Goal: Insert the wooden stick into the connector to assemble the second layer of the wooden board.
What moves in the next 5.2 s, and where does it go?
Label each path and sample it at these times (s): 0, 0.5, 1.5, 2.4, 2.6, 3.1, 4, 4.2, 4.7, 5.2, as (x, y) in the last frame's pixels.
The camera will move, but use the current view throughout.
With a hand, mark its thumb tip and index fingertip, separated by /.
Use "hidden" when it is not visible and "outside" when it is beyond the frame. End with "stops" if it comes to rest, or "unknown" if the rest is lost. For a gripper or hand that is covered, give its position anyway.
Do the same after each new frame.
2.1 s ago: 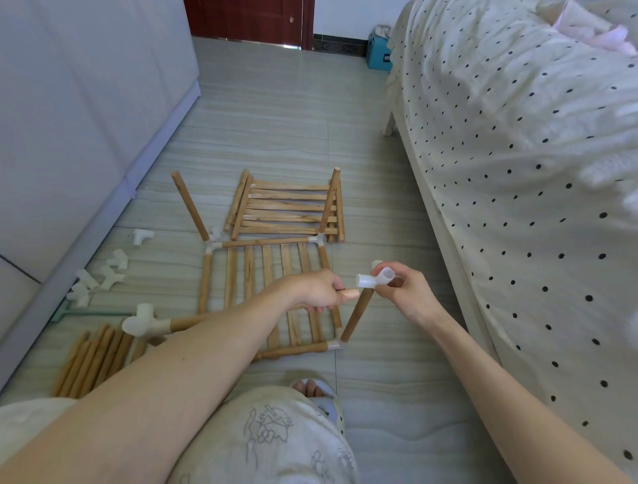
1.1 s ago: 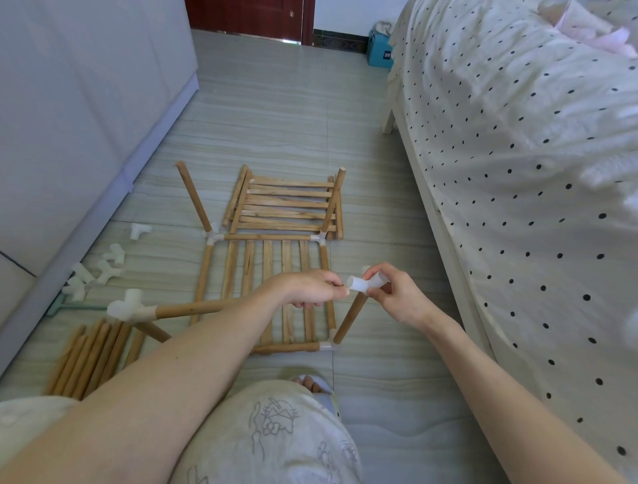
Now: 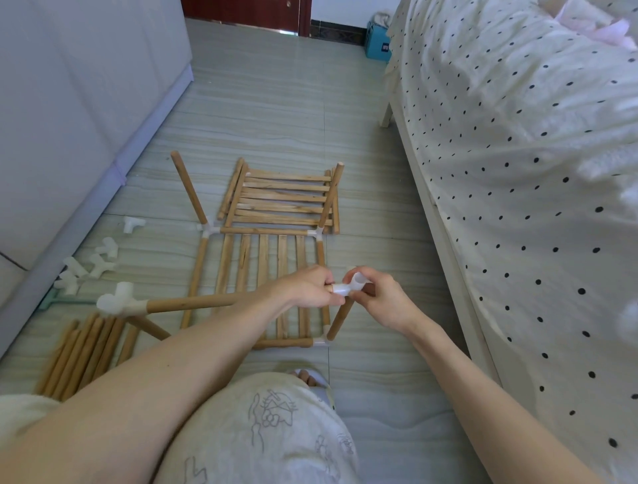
wooden rack frame: (263, 277) (263, 277) (263, 277) (268, 275) (269, 274) (271, 275) (276, 274) (274, 271) (247, 275) (232, 282)
wooden stick: (219, 300) (222, 300) (239, 296) (241, 292) (249, 292) (253, 289) (257, 283) (250, 282) (155, 274) (163, 283)
white plastic connector: (351, 284) (353, 282) (353, 284) (351, 280) (353, 280) (355, 281) (357, 288) (351, 285) (265, 314) (259, 319)
left hand: (346, 296)/(335, 293) (333, 304)/(313, 303) (347, 292)/(340, 292) (359, 294)/(347, 259) (372, 287)/(350, 260) (363, 286)/(352, 274) (365, 292)/(347, 281) (366, 295)/(345, 275) (271, 337)/(271, 307) (143, 284)/(119, 238)
right hand: (354, 292)/(345, 285) (365, 231)/(333, 248) (354, 282)/(348, 273) (340, 308)/(339, 297) (339, 306)/(339, 316) (342, 306)/(343, 313) (341, 310)/(342, 323) (337, 309)/(341, 323) (281, 333)/(277, 317) (272, 289)/(270, 276)

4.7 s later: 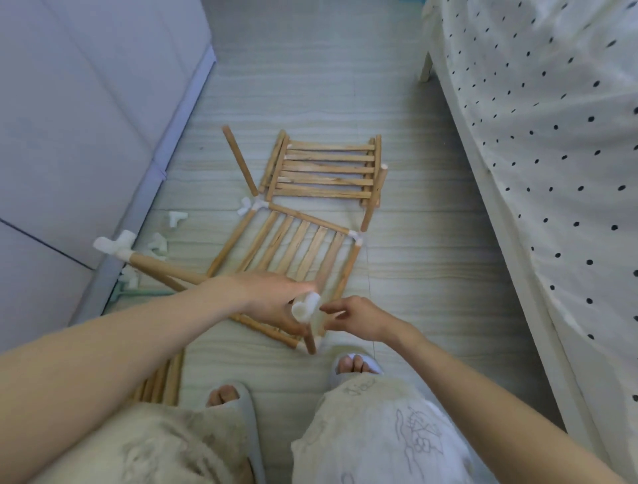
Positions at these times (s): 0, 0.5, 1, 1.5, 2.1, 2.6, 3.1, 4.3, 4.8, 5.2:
wooden rack frame: (285, 264) (272, 271) (280, 269) (292, 282) (299, 277) (301, 295) stops
wooden stick: (194, 278) (205, 283) (200, 282) (184, 263) (190, 237) (189, 218) stops
white plastic connector: (305, 308) (298, 312) (281, 324) (218, 341) (180, 306) (183, 293) stops
slatted wooden panel: (327, 170) (327, 170) (327, 170) (327, 170) (327, 170) (327, 170) (339, 148) (155, 19) (87, 38) (203, 78)
left hand: (312, 333)/(311, 301) (188, 283)/(162, 240) (186, 257)/(124, 235) (197, 224)/(161, 191) (209, 195)/(202, 163) (224, 174)/(216, 136) (224, 173)/(216, 139) (82, 125)/(40, 125) (54, 114)/(87, 134) (129, 138)/(158, 157)
right hand: (323, 325)/(318, 308) (311, 279)/(308, 265) (367, 226)/(369, 220) (394, 279)/(395, 280) (362, 260)/(365, 260) (331, 208)/(333, 198) (332, 205)/(339, 199) (308, 206)/(296, 189) (312, 169)/(312, 120) (249, 117)/(266, 119)

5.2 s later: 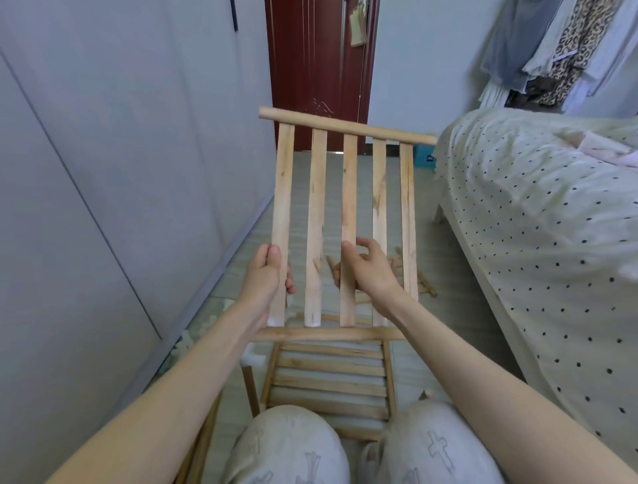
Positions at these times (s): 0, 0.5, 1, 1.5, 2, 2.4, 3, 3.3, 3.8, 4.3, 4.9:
slatted wooden panel: (349, 228) (358, 280) (354, 290) (357, 291) (356, 294) (343, 291) (347, 313) (349, 313) (348, 314) (345, 318) (336, 345)
left hand: (274, 245)/(287, 257) (241, 301)/(242, 299) (248, 333)/(251, 328) (247, 333)/(252, 327) (249, 333)/(254, 326) (254, 337)/(257, 327) (246, 338)/(255, 335) (257, 333)/(265, 338) (258, 339)/(266, 342) (257, 327)/(261, 319) (256, 333)/(256, 316)
right hand: (345, 241)/(349, 242) (350, 290)/(349, 294) (345, 302)/(342, 305) (348, 304)/(345, 308) (347, 309)/(345, 314) (335, 304)/(334, 308) (339, 324)/(336, 322) (340, 324)/(337, 324) (340, 324)/(339, 325) (337, 325)/(336, 329) (333, 351)/(330, 352)

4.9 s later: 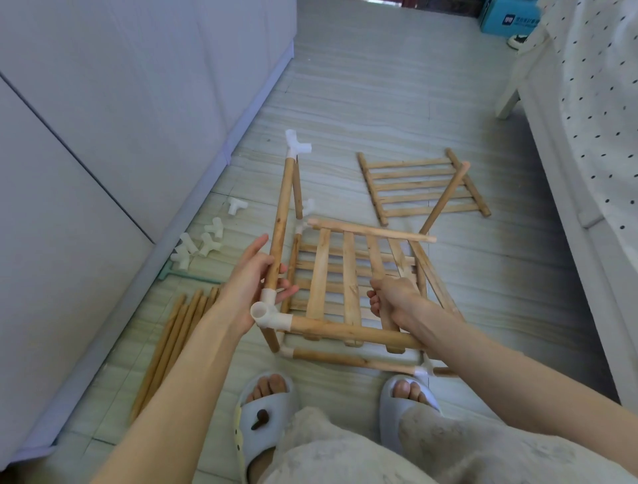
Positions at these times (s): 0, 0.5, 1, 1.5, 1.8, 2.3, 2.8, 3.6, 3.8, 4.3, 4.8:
slatted wooden panel: (377, 279) (379, 271) (384, 259) (386, 248) (389, 239) (386, 245) (388, 236) (387, 229) (388, 229) (385, 253) (386, 244)
left hand: (275, 261)/(273, 236) (280, 251)/(283, 254) (279, 261)/(291, 268) (278, 241)/(275, 233) (289, 228)/(290, 221) (286, 249)/(284, 233) (290, 245)/(278, 251) (326, 207)/(314, 213) (325, 210)/(315, 213) (282, 154)/(267, 146) (291, 144)/(290, 154)
right hand: (371, 286)/(368, 287) (372, 280)/(369, 283) (381, 271)/(375, 276) (380, 260)/(375, 264) (382, 253)/(375, 258) (380, 252)/(374, 254) (387, 239)/(379, 240) (396, 185)/(400, 201) (348, 136)/(352, 106) (327, 145)/(334, 146) (324, 163)/(333, 166)

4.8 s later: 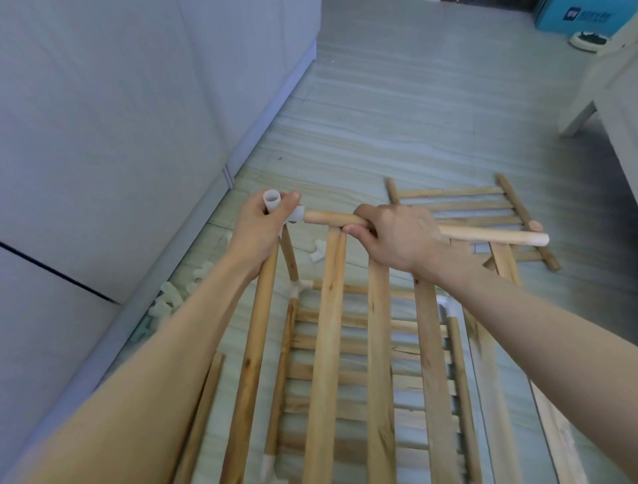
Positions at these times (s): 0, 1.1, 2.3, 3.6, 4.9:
slatted wooden panel: (431, 349) (429, 342) (415, 322) (427, 366) (423, 359)
left hand: (297, 191)/(296, 204) (294, 197)/(295, 211) (268, 186)/(329, 238) (271, 376)/(325, 415) (297, 405)/(311, 417)
right hand: (343, 220)/(356, 219) (323, 220)/(340, 219) (396, 193)/(414, 228) (374, 427)/(365, 368) (349, 461)/(345, 407)

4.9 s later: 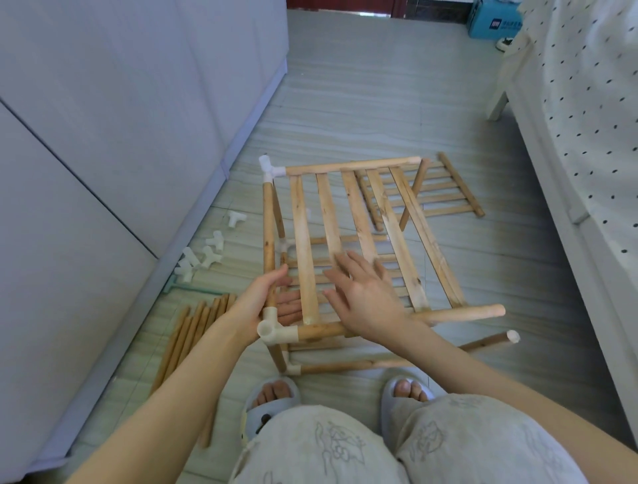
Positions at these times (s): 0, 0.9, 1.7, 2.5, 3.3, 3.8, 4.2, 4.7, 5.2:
white plastic connector: (210, 257) (210, 257) (210, 257) (210, 257) (210, 257) (210, 257) (215, 256) (220, 234) (342, 167)
left hand: (293, 267)/(303, 282) (286, 279)/(287, 286) (282, 273)/(275, 256) (285, 280)/(283, 261) (282, 264)/(281, 262) (223, 286)/(219, 271) (210, 265)/(209, 241) (215, 233)/(212, 227) (335, 166)/(336, 121)
right hand: (325, 288)/(322, 272) (322, 333)/(331, 326) (455, 280)/(461, 305) (524, 280)/(473, 299) (451, 285)/(452, 301) (297, 226)/(294, 201) (283, 212)/(276, 186) (292, 218)/(285, 195) (359, 164)/(349, 150)

